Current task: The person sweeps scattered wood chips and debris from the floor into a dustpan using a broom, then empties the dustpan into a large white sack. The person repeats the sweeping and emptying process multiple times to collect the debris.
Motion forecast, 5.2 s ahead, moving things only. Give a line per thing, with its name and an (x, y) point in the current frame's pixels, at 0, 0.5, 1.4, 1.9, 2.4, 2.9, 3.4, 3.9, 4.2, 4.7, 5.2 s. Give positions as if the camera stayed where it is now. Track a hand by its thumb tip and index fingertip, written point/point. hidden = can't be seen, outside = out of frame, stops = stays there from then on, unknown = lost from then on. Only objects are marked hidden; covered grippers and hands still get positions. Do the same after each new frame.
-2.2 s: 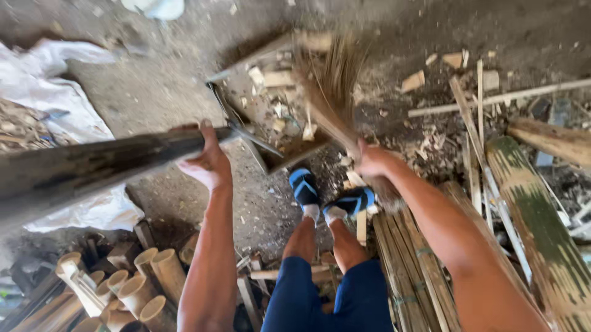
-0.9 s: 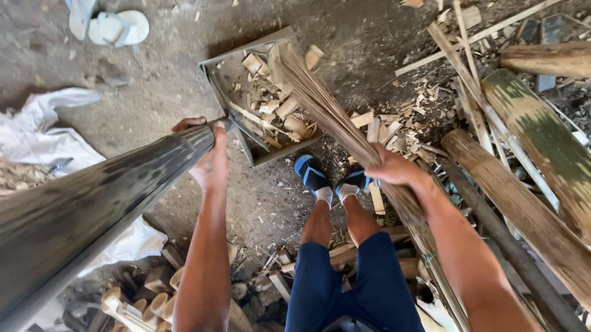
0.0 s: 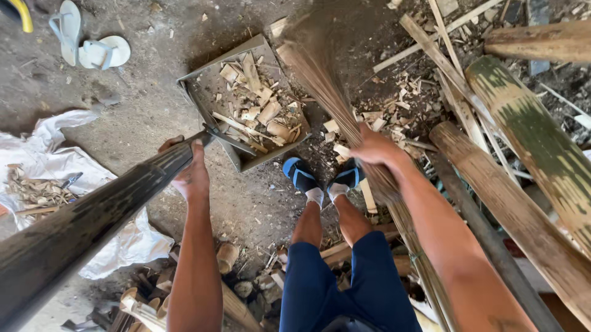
stick broom: (334, 106) (298, 136) (292, 162) (396, 199) (337, 205) (340, 201) (343, 191) (369, 200) (319, 203) (315, 201) (305, 198)
long-handled metal dustpan: (240, 109) (225, 131) (206, 145) (233, 155) (292, 170) (305, 169) (309, 165) (309, 161) (304, 161) (293, 156) (282, 165)
left hand: (197, 145)/(177, 141) (174, 168)/(159, 170) (160, 182)/(142, 181) (162, 184)/(142, 179) (268, 157)/(265, 153) (284, 163)/(275, 153) (265, 162)/(255, 150) (267, 166)/(259, 153) (265, 167)/(258, 155) (252, 165)/(247, 152) (219, 181)/(212, 166)
right hand: (354, 159)/(367, 127) (326, 177)/(326, 141) (287, 200)/(299, 184) (366, 225)/(395, 229) (335, 242)/(345, 231) (326, 241)/(339, 221) (332, 223)/(340, 212) (341, 238)/(354, 225) (320, 253)/(332, 228) (306, 242)/(322, 223) (302, 235)/(318, 214)

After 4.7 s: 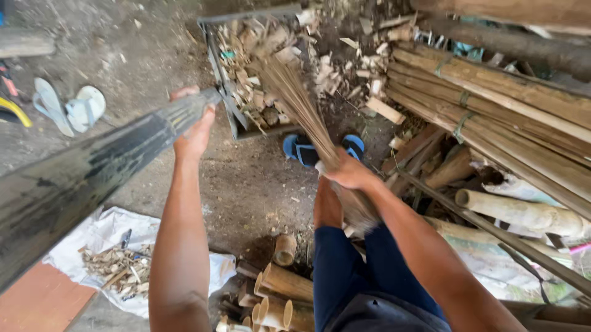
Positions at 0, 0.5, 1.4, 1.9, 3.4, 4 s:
stick broom: (314, 129) (306, 134) (355, 73) (332, 73) (97, 305) (64, 321)
long-handled metal dustpan: (248, 76) (232, 82) (210, 93) (199, 90) outside outside
left hand: (213, 107)/(199, 95) (181, 130)/(162, 115) (152, 139)/(131, 130) (150, 148)/(131, 146) outside outside
right hand: (326, 174)/(336, 150) (321, 171)/(329, 145) (351, 121)/(369, 97) (356, 119)/(366, 96) (112, 301)/(94, 279) (65, 328)/(70, 305)

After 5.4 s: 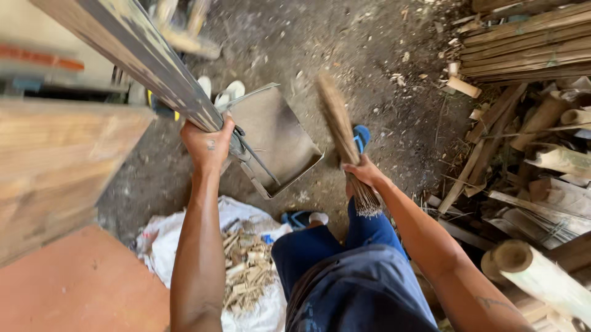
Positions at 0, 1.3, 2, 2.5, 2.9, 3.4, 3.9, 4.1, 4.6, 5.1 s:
stick broom: (344, 138) (466, 113) (451, 93) (476, 72) (483, 52) (466, 52) (464, 44) (421, 54) (448, 25) (459, 6)
long-handled metal dustpan: (268, 140) (452, 18) (448, 27) (460, 8) outside outside outside outside outside outside
left hand: (227, 116)/(215, 113) outside (448, 2)/outside outside outside outside outside outside outside outside
right hand: (345, 165)/(356, 157) (446, 128)/(456, 131) (442, 125)/(453, 115) (478, 103)/(486, 91) (484, 75)/(486, 82) (456, 85)/(462, 80) (460, 74)/(470, 65) (432, 82)/(433, 71) (458, 49)/(462, 36) (486, 25)/(482, 8)

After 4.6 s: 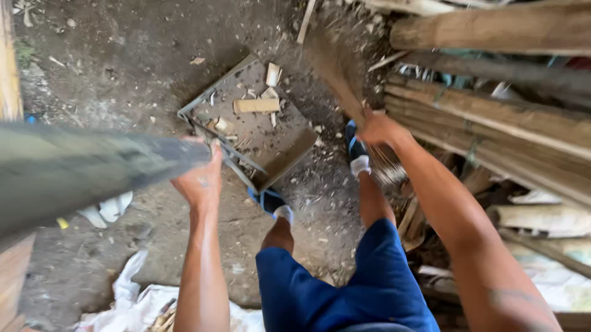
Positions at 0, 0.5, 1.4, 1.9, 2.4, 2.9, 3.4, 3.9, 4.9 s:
stick broom: (349, 100) (350, 91) (324, 97) (331, 102) (305, 181) (305, 183) (373, 169) (287, 203) (253, 116)
long-handled metal dustpan: (248, 122) (255, 110) (248, 126) (247, 111) (241, 144) (218, 192) (224, 185) (219, 187) (188, 250)
left hand: (218, 144)/(203, 143) (228, 116)/(212, 119) (201, 120)/(183, 122) (218, 158)/(197, 152) (193, 211)/(170, 205) (181, 254)/(160, 248) (201, 237)/(184, 230) (194, 247)/(174, 244) (208, 317)/(194, 331)
right hand: (361, 138)/(370, 110) (384, 125)/(382, 91) (361, 129)/(353, 98) (377, 141)/(371, 111) (349, 211)/(343, 179) (321, 224)/(330, 205) (383, 206)/(393, 191) (307, 242)/(311, 214) (302, 126)/(285, 88)

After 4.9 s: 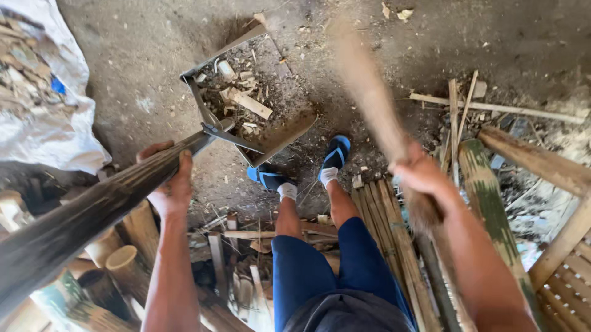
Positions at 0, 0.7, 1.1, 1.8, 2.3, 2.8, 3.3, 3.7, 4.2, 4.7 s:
stick broom: (380, 115) (339, 85) (283, 92) (257, 106) (256, 140) (275, 156) (229, 118) (154, 39) (200, 105) (169, 115)
long-handled metal dustpan: (248, 101) (220, 117) (184, 130) (140, 139) (126, 144) (109, 152) (103, 186) (116, 198) (148, 216) (162, 216)
left hand: (187, 153)/(163, 146) (160, 174)/(138, 173) (130, 180)/(110, 181) (110, 172)/(91, 170) (99, 170)/(83, 165) (78, 189)/(59, 179) (93, 244)/(81, 241) (157, 280)/(152, 290) (179, 246)/(178, 256) (200, 248)/(202, 261)
right hand: (393, 167)/(412, 139) (364, 133)/(369, 103) (307, 127)/(311, 98) (287, 137)/(291, 107) (263, 172)/(273, 148) (265, 183)/(272, 179) (249, 156)/(258, 126) (188, 52)/(167, 13) (207, 76)/(196, 71) (161, 81)/(153, 84)

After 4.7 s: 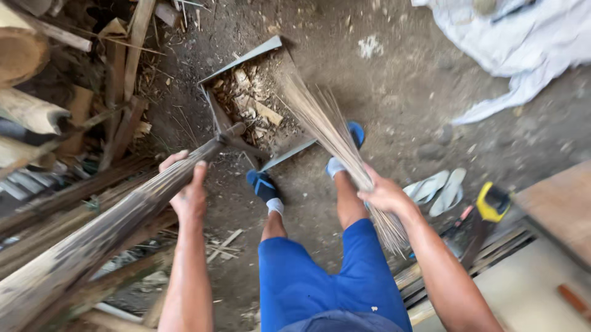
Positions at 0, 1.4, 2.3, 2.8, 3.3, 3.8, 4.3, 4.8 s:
stick broom: (340, 148) (278, 137) (368, 122) (571, 72) outside (565, 102) (580, 43) (291, 111)
long-handled metal dustpan: (257, 109) (137, 172) (189, 179) outside outside hidden outside (152, 209)
left hand: (203, 163)/(183, 154) (120, 215)/(104, 214) (87, 228)/(62, 221) unknown
right hand: (360, 194)/(366, 162) (300, 175)/(302, 143) (363, 168)/(374, 141) (557, 126)/(577, 99) (586, 151)/(588, 138) (565, 150)/(559, 135) outside/(590, 72) (325, 145)/(330, 128)

